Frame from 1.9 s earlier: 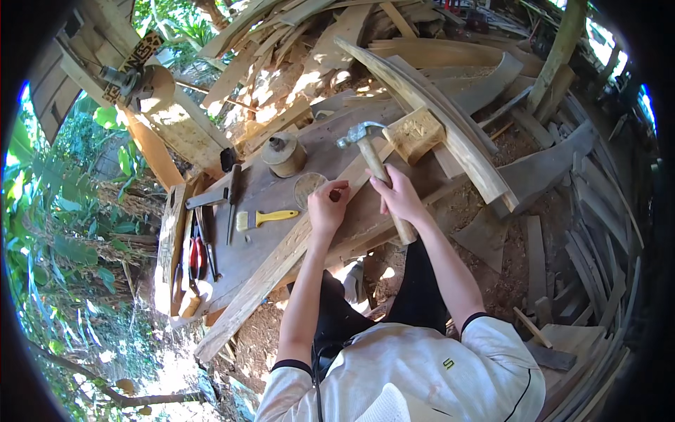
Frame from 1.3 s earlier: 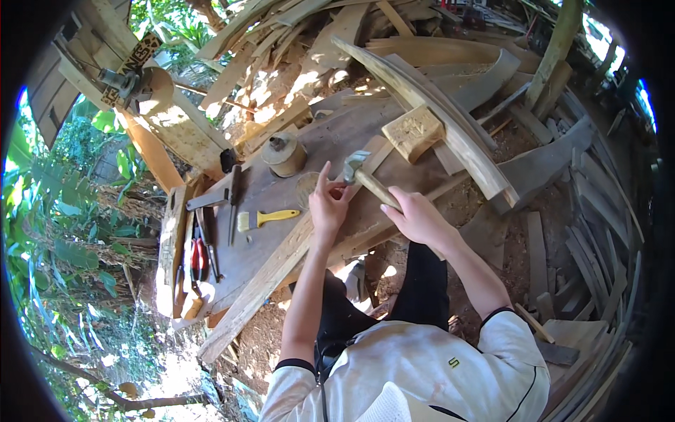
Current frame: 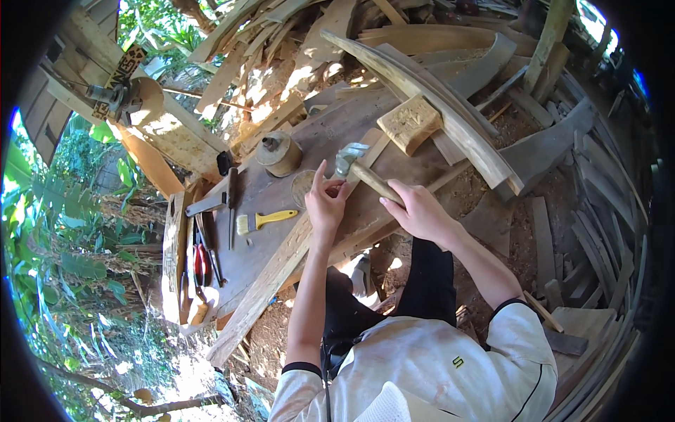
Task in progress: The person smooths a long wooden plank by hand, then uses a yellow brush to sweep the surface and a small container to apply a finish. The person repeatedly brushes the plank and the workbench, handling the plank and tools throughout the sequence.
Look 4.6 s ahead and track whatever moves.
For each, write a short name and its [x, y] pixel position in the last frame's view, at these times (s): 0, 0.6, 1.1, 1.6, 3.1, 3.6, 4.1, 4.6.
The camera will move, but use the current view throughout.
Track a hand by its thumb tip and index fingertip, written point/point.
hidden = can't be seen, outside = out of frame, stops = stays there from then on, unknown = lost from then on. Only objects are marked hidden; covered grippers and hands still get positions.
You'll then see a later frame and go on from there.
claw hammer with wooden handle: [378, 184] [371, 166] stops
left hand: [345, 185]/[324, 160] [344, 183]/[342, 178] [333, 178]/[332, 175] [341, 182]/[338, 179] stops
right hand: [383, 200]/[391, 195] [364, 172]/[373, 176] stops

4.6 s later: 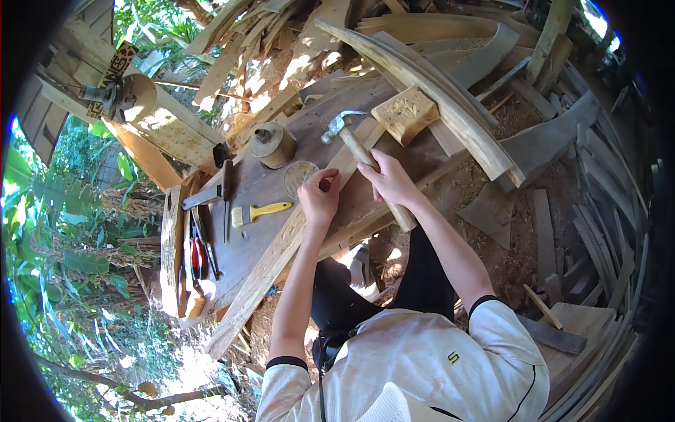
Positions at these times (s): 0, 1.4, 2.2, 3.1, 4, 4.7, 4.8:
claw hammer with wooden handle: [366, 160] [366, 162] [373, 166] [371, 179] [363, 164] [368, 165] [372, 168]
left hand: [337, 176]/[333, 172] [327, 173]/[325, 167] [338, 177]/[325, 159] [339, 178]/[320, 156] [326, 180]/[325, 177] [335, 183]/[326, 169] [336, 182]/[322, 162]
right hand: [359, 166]/[364, 168] [359, 166]/[364, 169] [369, 173]/[374, 176] [376, 191]/[382, 186] [358, 170]/[356, 165] [368, 175]/[369, 175] [373, 185]/[377, 182]

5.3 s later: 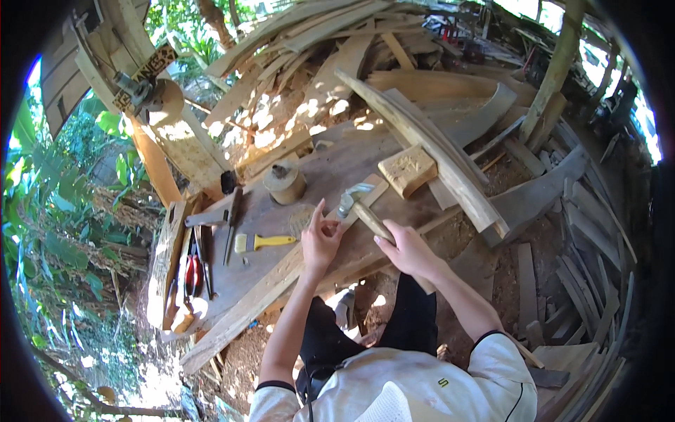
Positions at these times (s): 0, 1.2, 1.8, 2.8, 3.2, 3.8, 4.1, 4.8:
claw hammer with wooden handle: [377, 226] [365, 208] [365, 209] [373, 219] [373, 224] [364, 207] stops
left hand: [340, 226]/[324, 200] [336, 223]/[336, 218] [334, 222]/[332, 217] [338, 223]/[319, 196] [339, 225]/[320, 198] [336, 218]/[333, 215] stops
right hand: [378, 239]/[386, 235] [361, 211]/[363, 214] [360, 212]/[362, 217] [375, 235]/[384, 233] [373, 233]/[381, 233] [360, 211]/[362, 212] stops

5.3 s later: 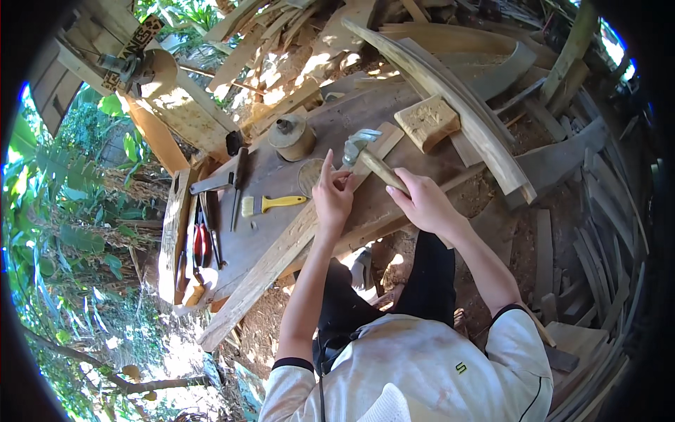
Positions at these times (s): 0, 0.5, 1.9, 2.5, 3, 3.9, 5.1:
claw hammer with wooden handle: [386, 174] [378, 162] [393, 163] [379, 179] [385, 181] [383, 166] [382, 165]
round sandpaper disc: [312, 174] [312, 174] [312, 174] [312, 174] [312, 174] [312, 174] [304, 185]
left hand: [351, 176]/[329, 149] [349, 174]/[345, 170] [352, 174]/[340, 155] [357, 176]/[337, 149] [356, 177]/[333, 148] [360, 170]/[356, 164] [303, 201]/[296, 191]
right hand: [390, 189]/[397, 182] [372, 167]/[378, 172] [393, 179]/[397, 176] [391, 191]/[395, 181] [397, 196]/[400, 180] [387, 165]/[385, 167] [379, 164]/[383, 169]

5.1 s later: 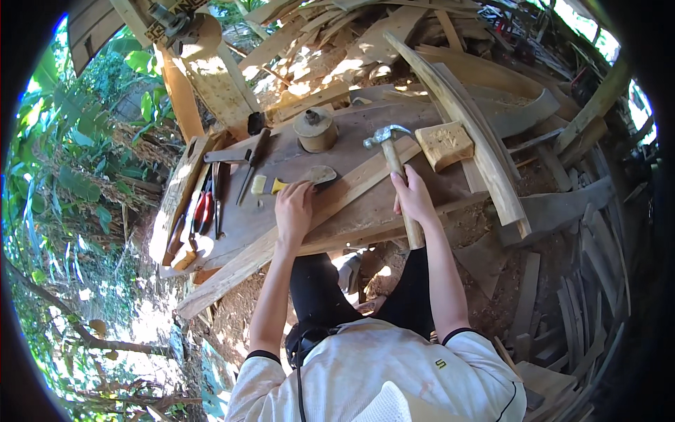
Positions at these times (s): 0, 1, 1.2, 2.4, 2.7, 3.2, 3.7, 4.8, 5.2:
claw hammer with wooden handle: [398, 173] [446, 145] [445, 148] [457, 154] stops
long wooden plank: [285, 232] [285, 232] [285, 232] [281, 226] [294, 224] [294, 228] [271, 236] [253, 257] [258, 257]
round sandpaper disc: [317, 177] [309, 178] [309, 178] [321, 188] [325, 192] [307, 207] [350, 161] [352, 148] [293, 192]
left hand: [314, 191]/[309, 180] [249, 289]/[260, 288] [226, 292]/[247, 284] [187, 313]/[181, 292] [172, 315]/[164, 291] [163, 342]/[157, 321] [162, 357]/[142, 332] [159, 383]/[133, 354] [161, 380]/[148, 344]
right hand: [393, 173]/[394, 179] [446, 149]/[459, 141] [449, 159]/[462, 144] [282, 219]/[272, 208] [320, 217]/[313, 202] [309, 225]/[299, 207] [348, 174]/[341, 161] [338, 158]/[335, 160] [296, 206]/[284, 194]

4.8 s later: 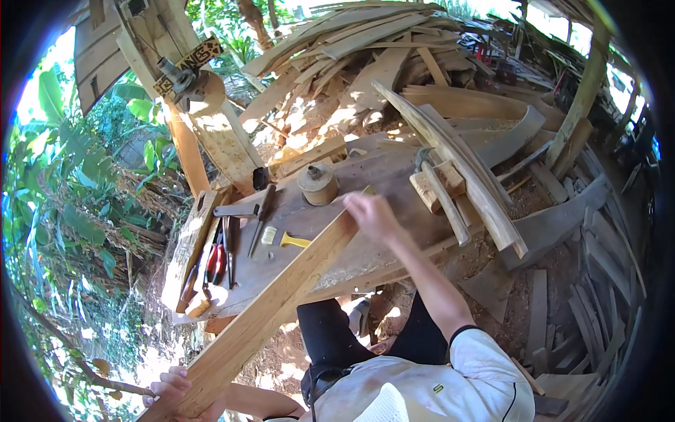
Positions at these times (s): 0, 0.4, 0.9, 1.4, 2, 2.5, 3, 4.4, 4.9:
long wooden plank: [277, 300] [280, 299] [276, 313] [266, 313] [268, 302] [269, 299] [289, 293] [285, 310] [300, 301]
round sandpaper disc: [352, 199] [303, 244] [325, 236] [346, 225] [366, 205] [345, 224] [382, 204] [325, 252] [312, 263]
left hand: [178, 420]/[152, 391] [180, 417]/[167, 383] outside/[163, 393] [163, 419]/[168, 388] [155, 406]/[167, 379] [152, 398]/[163, 375] [170, 395]/[165, 379] outside/[180, 394] [279, 378]/[245, 344]
right hand: [341, 210]/[337, 211] [307, 256]/[295, 246] [324, 255]/[316, 244] [341, 243]/[333, 239] [361, 218]/[354, 213] [351, 225]/[346, 223] [364, 215]/[361, 214] [321, 282]/[310, 268] [314, 288]/[303, 278]

